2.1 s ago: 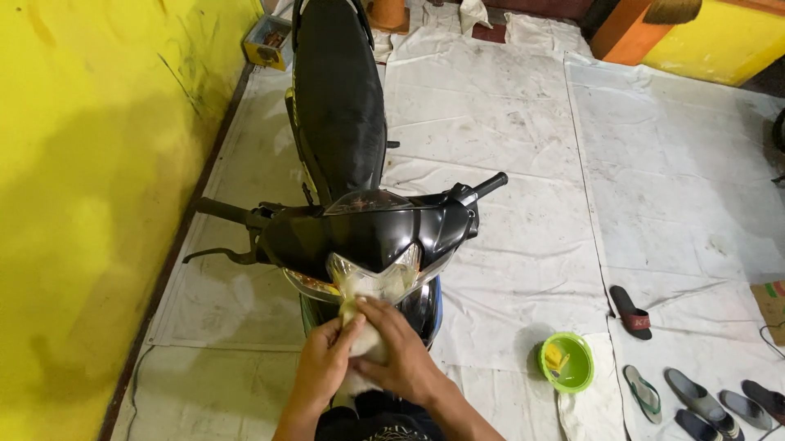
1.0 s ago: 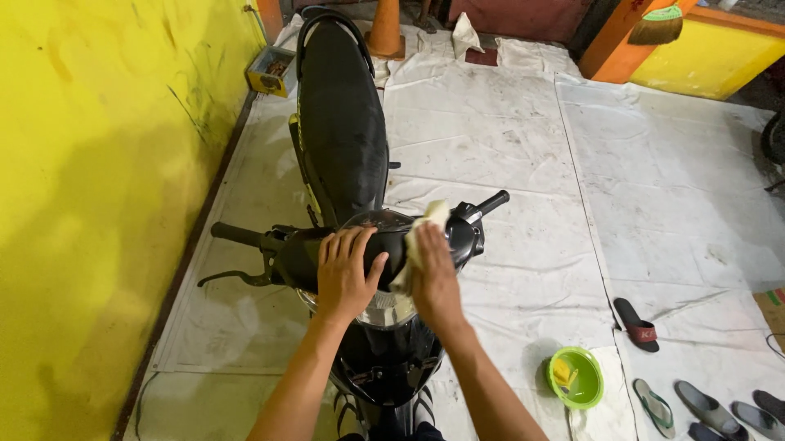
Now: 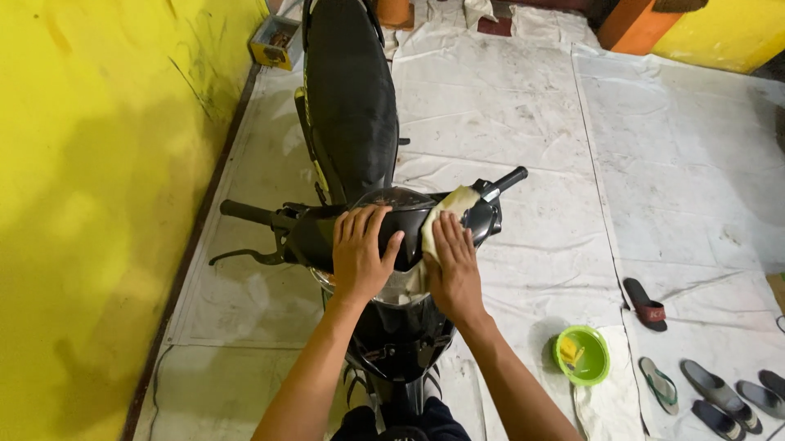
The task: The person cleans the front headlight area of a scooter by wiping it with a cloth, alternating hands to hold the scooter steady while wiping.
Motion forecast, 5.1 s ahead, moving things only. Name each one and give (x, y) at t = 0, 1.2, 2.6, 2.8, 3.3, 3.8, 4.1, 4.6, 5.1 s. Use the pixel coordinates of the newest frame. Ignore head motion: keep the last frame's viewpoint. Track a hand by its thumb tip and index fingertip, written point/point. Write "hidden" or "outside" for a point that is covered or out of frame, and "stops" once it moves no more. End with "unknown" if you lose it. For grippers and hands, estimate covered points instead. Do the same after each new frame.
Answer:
off-white cleaning cloth: (444, 222) (467, 239) (458, 248) (471, 223) (481, 220) (449, 237) (370, 247) (318, 239) (475, 241)
left hand: (401, 232)/(386, 207) (405, 237)/(389, 210) (409, 235)/(396, 214) (405, 234)/(395, 216) (332, 239)/(332, 223) (316, 259)/(283, 242) (292, 257)/(287, 240) stops
right hand: (431, 252)/(441, 218) (460, 247)/(464, 221) (459, 260)/(457, 234) (467, 226)/(465, 204) (477, 219)/(479, 197) (446, 240)/(448, 210) (374, 266)/(357, 235) (308, 255)/(306, 220) (465, 246)/(465, 233)

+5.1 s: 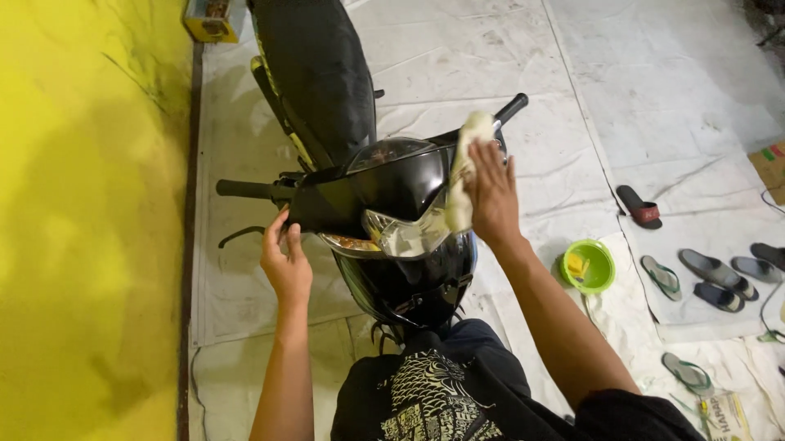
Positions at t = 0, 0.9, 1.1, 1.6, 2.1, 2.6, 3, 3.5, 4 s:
off-white cleaning cloth: (467, 172) (426, 247) (439, 249) (458, 235) (452, 262) (405, 250) (418, 260) (431, 247) (443, 248)
left hand: (296, 223)/(290, 211) (284, 224)/(277, 215) (296, 233)/(275, 217) (378, 258)/(369, 252) (386, 266)/(383, 260) (374, 274)/(373, 271) (366, 265)/(369, 258) (379, 266)/(381, 260) (382, 264)/(385, 258)
right hand: (459, 179)/(456, 166) (420, 268)/(421, 234) (439, 256)/(444, 225) (460, 242)/(458, 212) (453, 268)/(445, 243) (410, 270)/(391, 245) (417, 290)/(409, 265) (440, 260)/(426, 240) (447, 255)/(442, 236)

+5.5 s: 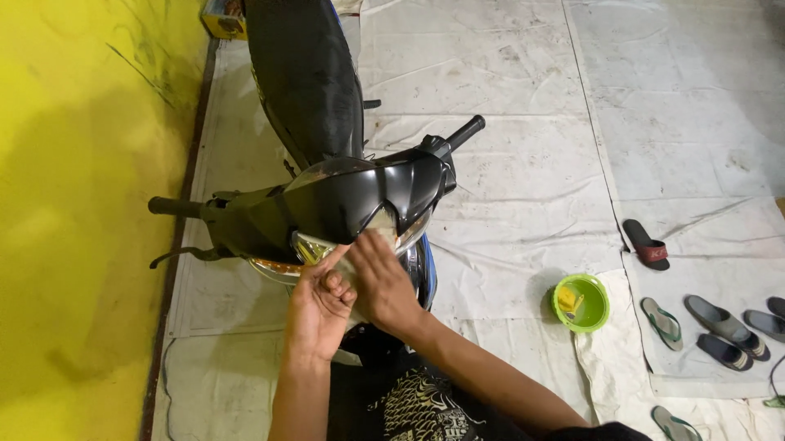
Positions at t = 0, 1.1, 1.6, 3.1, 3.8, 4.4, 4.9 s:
off-white cleaning cloth: (373, 255) (394, 256) (353, 286) (337, 302) (322, 299) (308, 291) (304, 292)
left hand: (322, 265)/(345, 245) (318, 265)/(344, 249) (291, 302)/(303, 292) (311, 295)/(316, 289) (305, 285)/(316, 283) (297, 285)/(310, 281) (288, 287)/(293, 283)
right hand: (354, 279)/(353, 245) (397, 269)/(399, 235) (350, 310)/(332, 279) (356, 204)/(358, 172) (358, 203)/(361, 172) (361, 201)/(363, 170) (362, 198)/(365, 169)

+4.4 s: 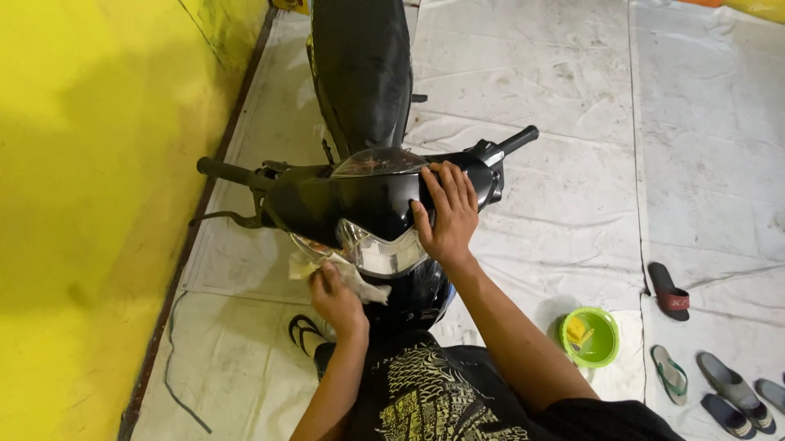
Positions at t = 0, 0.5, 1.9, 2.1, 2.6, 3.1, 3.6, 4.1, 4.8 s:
off-white cleaning cloth: (339, 274) (337, 274) (302, 222) (326, 224) (274, 217) (221, 205) (327, 200) (353, 210) (321, 207)
left hand: (330, 266)/(342, 265) (323, 267)/(327, 263) (338, 184)/(313, 155) (348, 220)/(324, 169) (255, 209)/(271, 201) (164, 217)/(206, 183) (365, 206)/(344, 166) (400, 210)/(376, 172) (286, 198)/(277, 181)
right hand: (415, 199)/(425, 169) (417, 196)/(427, 168) (412, 183)/(415, 167) (413, 183)/(415, 168) (413, 181)/(416, 165) (415, 181)/(419, 164) (415, 183)/(418, 166) (420, 189)/(422, 163) (419, 181)/(424, 163)

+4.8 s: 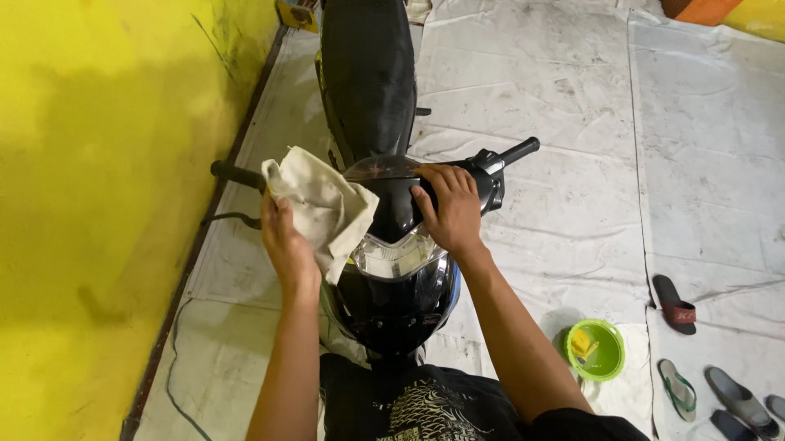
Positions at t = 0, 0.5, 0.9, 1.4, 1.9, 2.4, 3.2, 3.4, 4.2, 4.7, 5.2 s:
off-white cleaning cloth: (319, 211) (315, 212) (349, 208) (308, 214) (354, 218) (415, 213) (400, 207) (354, 208) (431, 217) (447, 199) (447, 200)
left hand: (284, 201)/(276, 186) (335, 189)/(315, 163) (372, 196)/(362, 174) (316, 202)/(302, 185) (384, 201)/(362, 171) (453, 216)/(445, 176) (434, 194)/(415, 164) (384, 192)/(362, 162) (447, 240)/(429, 174) (341, 186)/(330, 168) (339, 180)/(330, 173)
right hand: (415, 186)/(421, 168) (414, 185)/(419, 168) (414, 188)/(420, 169) (432, 181)/(432, 167) (491, 168)/(490, 155) (492, 171)/(487, 157) (494, 178)/(485, 177) (492, 178)/(488, 178) (489, 203)/(514, 176) (431, 204)/(445, 169) (438, 201)/(453, 170)

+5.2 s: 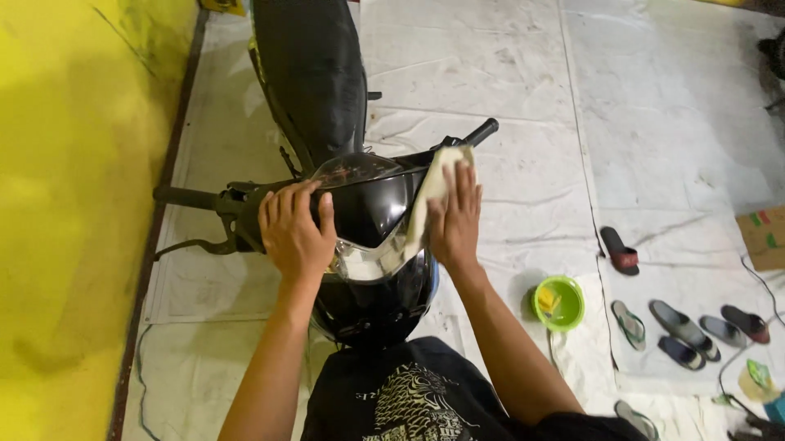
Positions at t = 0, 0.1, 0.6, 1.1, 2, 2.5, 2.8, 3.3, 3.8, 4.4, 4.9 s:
off-white cleaning cloth: (437, 197) (420, 195) (415, 184) (421, 187) (422, 199) (338, 208) (303, 227) (288, 227) (293, 222) (275, 231) (280, 229)
left hand: (328, 192)/(316, 184) (325, 191)/(313, 182) (318, 193)/(310, 180) (314, 194)/(309, 180) (260, 189)/(267, 184) (246, 225)/(239, 216) (243, 222)/(244, 219) (242, 226)/(243, 216) (240, 229)/(240, 222) (235, 229)/(237, 220) (243, 228)/(238, 216)
right hand: (429, 200)/(439, 166) (416, 183)/(434, 154) (405, 167)/(435, 145) (415, 174)/(423, 175) (409, 194)/(433, 159) (327, 216)/(341, 180) (302, 267)/(278, 247) (283, 256)/(251, 220) (259, 237)/(249, 188) (260, 265)/(230, 215) (271, 263)/(238, 222)

